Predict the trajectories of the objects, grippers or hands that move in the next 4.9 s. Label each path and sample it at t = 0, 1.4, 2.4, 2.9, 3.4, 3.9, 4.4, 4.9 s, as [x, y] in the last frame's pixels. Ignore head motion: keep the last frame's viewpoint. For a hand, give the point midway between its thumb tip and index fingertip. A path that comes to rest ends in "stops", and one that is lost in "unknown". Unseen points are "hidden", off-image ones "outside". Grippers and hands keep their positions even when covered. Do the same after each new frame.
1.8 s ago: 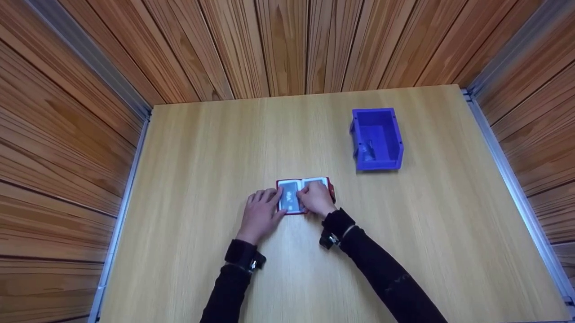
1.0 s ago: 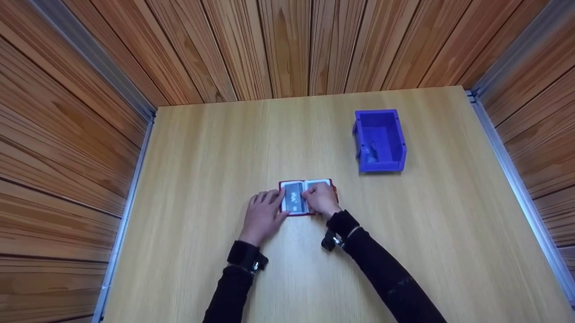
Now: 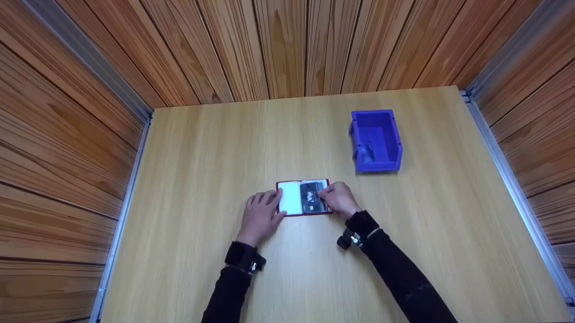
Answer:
black VIP card: [310, 197] [343, 158] [378, 140] [371, 147] stops
right hand: [323, 197] [357, 159] [391, 142] [384, 146] [388, 153] [388, 155] [363, 144] [317, 189]

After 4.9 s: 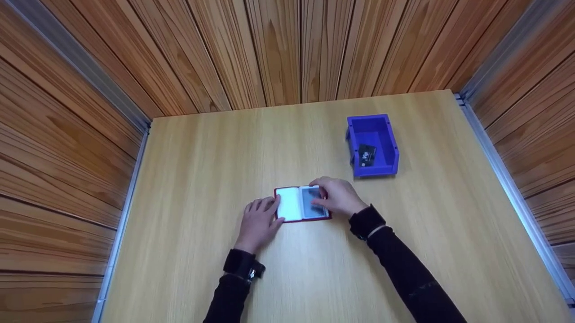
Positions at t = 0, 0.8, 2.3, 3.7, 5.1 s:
black VIP card: [312, 203] [312, 203] [312, 203] [312, 203] [287, 205]
right hand: [315, 195] [316, 202] [318, 198] [322, 201] [298, 203]

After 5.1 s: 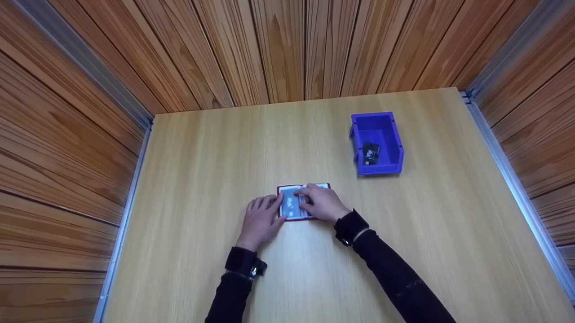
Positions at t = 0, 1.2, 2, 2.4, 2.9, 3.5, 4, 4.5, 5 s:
black VIP card: [290, 203] [290, 202] [290, 202] [290, 203] [292, 202] [303, 202] [308, 201] [320, 180] [347, 158]
right hand: [301, 201] [306, 205] [305, 202] [303, 203] [305, 203] [316, 201] [321, 200] [335, 180] [362, 159]

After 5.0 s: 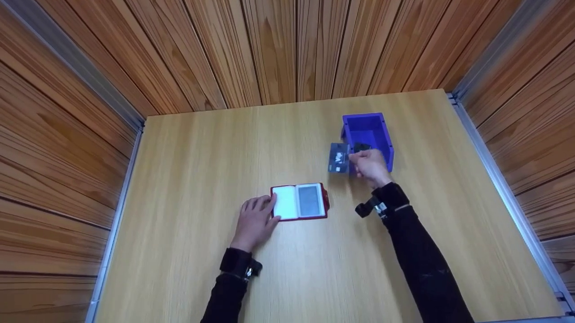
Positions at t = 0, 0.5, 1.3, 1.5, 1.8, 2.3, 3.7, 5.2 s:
black VIP card: [339, 158] [362, 145] [378, 144] [376, 144] [368, 147] [364, 151] stops
right hand: [353, 159] [376, 147] [392, 147] [389, 147] [383, 146] [380, 153] [372, 148] [313, 200]

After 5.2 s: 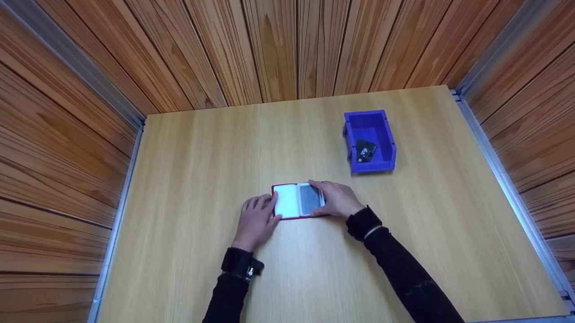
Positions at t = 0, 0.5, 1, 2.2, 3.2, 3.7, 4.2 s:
plain black chip card: [310, 200] [310, 200] [310, 200] [310, 200] [309, 200] [303, 199] [297, 200]
right hand: [314, 199] [314, 200] [313, 201] [314, 201] [317, 189] [307, 185] [303, 191]

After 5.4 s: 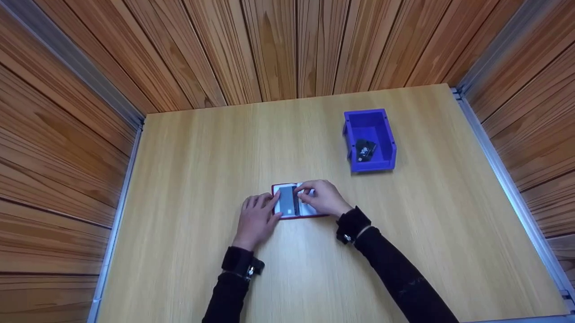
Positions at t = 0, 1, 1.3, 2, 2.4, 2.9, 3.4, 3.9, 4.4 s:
plain black chip card: [288, 201] [289, 201] [289, 201] [289, 201] [290, 201] [290, 201] [301, 198] [309, 198] [324, 174]
right hand: [301, 195] [311, 191] [305, 196] [302, 202] [301, 201] [303, 202] [314, 199] [323, 199] [338, 176]

